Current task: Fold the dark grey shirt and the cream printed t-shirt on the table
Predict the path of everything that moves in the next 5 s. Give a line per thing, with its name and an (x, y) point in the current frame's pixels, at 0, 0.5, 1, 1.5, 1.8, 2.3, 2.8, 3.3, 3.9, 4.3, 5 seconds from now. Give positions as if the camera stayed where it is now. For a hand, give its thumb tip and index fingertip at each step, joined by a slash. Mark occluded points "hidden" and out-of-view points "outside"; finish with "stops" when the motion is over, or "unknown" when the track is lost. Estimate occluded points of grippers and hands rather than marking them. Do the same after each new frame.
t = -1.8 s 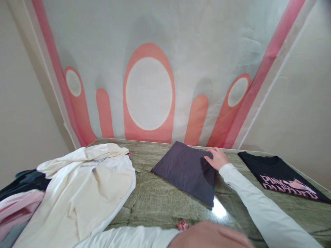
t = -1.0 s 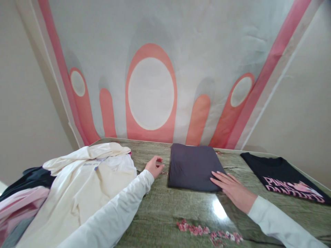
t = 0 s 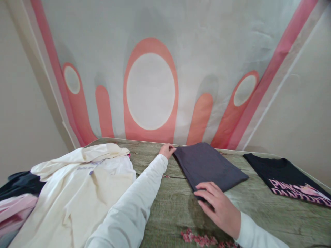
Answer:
dark grey shirt: (208, 166) (208, 166) (207, 166) (206, 167) (206, 166) (207, 166) (207, 167) (206, 167) (204, 179) (200, 180) (205, 194)
left hand: (175, 150)/(174, 149) (176, 148)/(174, 149) (173, 147)/(172, 148) (174, 148)/(174, 147) (175, 149)/(175, 147) (186, 158)/(188, 153) (193, 175)/(196, 165) (202, 186)/(205, 173) (181, 161)/(181, 155) (170, 154)/(169, 153) (175, 158)/(175, 157)
right hand: (204, 201)/(197, 196) (197, 199)/(192, 196) (198, 199)/(191, 193) (200, 204)/(195, 189) (209, 201)/(199, 193) (205, 199)/(199, 194) (205, 199)/(200, 196) (202, 205)/(197, 203) (187, 233)/(186, 233) (210, 162)/(207, 158) (230, 186)/(228, 174)

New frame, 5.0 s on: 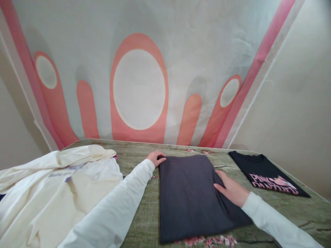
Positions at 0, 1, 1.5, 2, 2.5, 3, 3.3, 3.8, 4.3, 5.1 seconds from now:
dark grey shirt: (194, 193) (193, 195) (194, 194) (194, 194) (193, 191) (190, 191) (189, 189) (189, 191) (191, 181) (198, 178)
left hand: (165, 159)/(165, 158) (166, 157)/(165, 158) (165, 156)/(165, 157) (194, 186)/(194, 171) (189, 184)/(190, 169) (174, 165)/(175, 156) (167, 159)/(164, 150) (167, 160)/(165, 154) (171, 151)/(169, 148) (155, 176)/(163, 177)
right hand: (217, 184)/(215, 172) (205, 159)/(205, 160) (205, 157)/(205, 158) (204, 158)/(203, 158) (204, 157)/(203, 159) (194, 167)/(189, 160) (200, 161)/(197, 157) (205, 164)/(200, 158) (209, 157)/(207, 154) (229, 228)/(208, 210)

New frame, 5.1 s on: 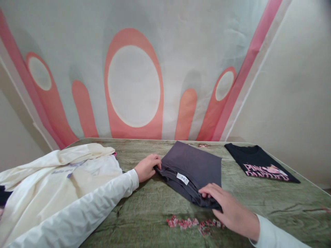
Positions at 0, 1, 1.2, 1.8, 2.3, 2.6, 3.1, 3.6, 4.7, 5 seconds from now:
dark grey shirt: (192, 170) (190, 190) (193, 189) (179, 189) (180, 189) (182, 190) (181, 190) (181, 190) (181, 180) (182, 176)
left hand: (153, 170)/(160, 171) (185, 246)/(190, 214) (172, 209)/(175, 190) (165, 160)/(169, 152) (177, 173)/(175, 160) (176, 171)/(171, 158) (176, 171)/(173, 158) (178, 175)/(180, 164) (178, 169)/(178, 158) (176, 172)/(179, 161)
right hand: (220, 212)/(201, 198) (189, 169)/(184, 159) (197, 172)/(197, 160) (198, 217)/(210, 216) (191, 155)/(191, 156) (188, 159)/(189, 159) (189, 156)/(190, 157) (197, 149)/(196, 149) (189, 170)/(189, 158) (190, 166)/(189, 155)

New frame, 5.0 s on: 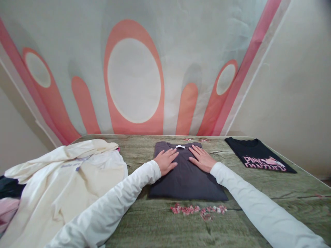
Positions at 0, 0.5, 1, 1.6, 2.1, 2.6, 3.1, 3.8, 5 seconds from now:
right hand: (191, 159)/(189, 148) (195, 161)/(193, 150) (202, 190)/(196, 169) (208, 176)/(204, 164) (200, 151)/(199, 145) (199, 149)/(200, 144) (195, 154)/(193, 146) (152, 206)/(149, 181) (152, 210)/(149, 181)

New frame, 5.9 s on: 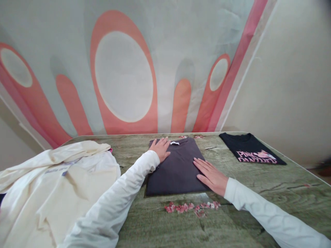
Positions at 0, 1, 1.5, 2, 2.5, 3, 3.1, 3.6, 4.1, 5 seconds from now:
dark grey shirt: (177, 164) (180, 162) (180, 164) (180, 169) (179, 174) stops
left hand: (171, 153)/(172, 142) (190, 197)/(189, 174) (160, 200)/(158, 178) (150, 191)/(148, 194) (165, 166)/(167, 160) (170, 156)/(171, 150) (171, 155)/(172, 149) (175, 156)/(174, 150) (172, 156)/(172, 148) (154, 145)/(153, 146)
right hand: (199, 176)/(194, 162) (203, 174)/(199, 160) (202, 174)/(198, 160) (200, 179)/(200, 168) (193, 154)/(188, 150) (181, 157)/(176, 151) (180, 156)/(176, 150) (180, 156)/(178, 150) (193, 146)/(190, 143) (195, 144)/(196, 142)

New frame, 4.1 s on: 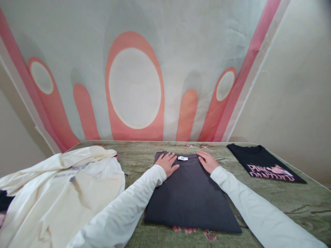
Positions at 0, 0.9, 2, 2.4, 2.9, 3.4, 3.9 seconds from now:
left hand: (179, 166)/(178, 157) (160, 153)/(158, 154) (161, 153)/(160, 153) (161, 153)/(160, 154) (160, 153)/(160, 153) (160, 153)/(160, 153) (158, 151)/(160, 150)
right hand: (201, 156)/(197, 153) (203, 154)/(203, 152) (193, 149)/(194, 153) (190, 155)/(193, 158) (197, 148)/(198, 151) (205, 148)/(205, 148) (198, 152)/(198, 153)

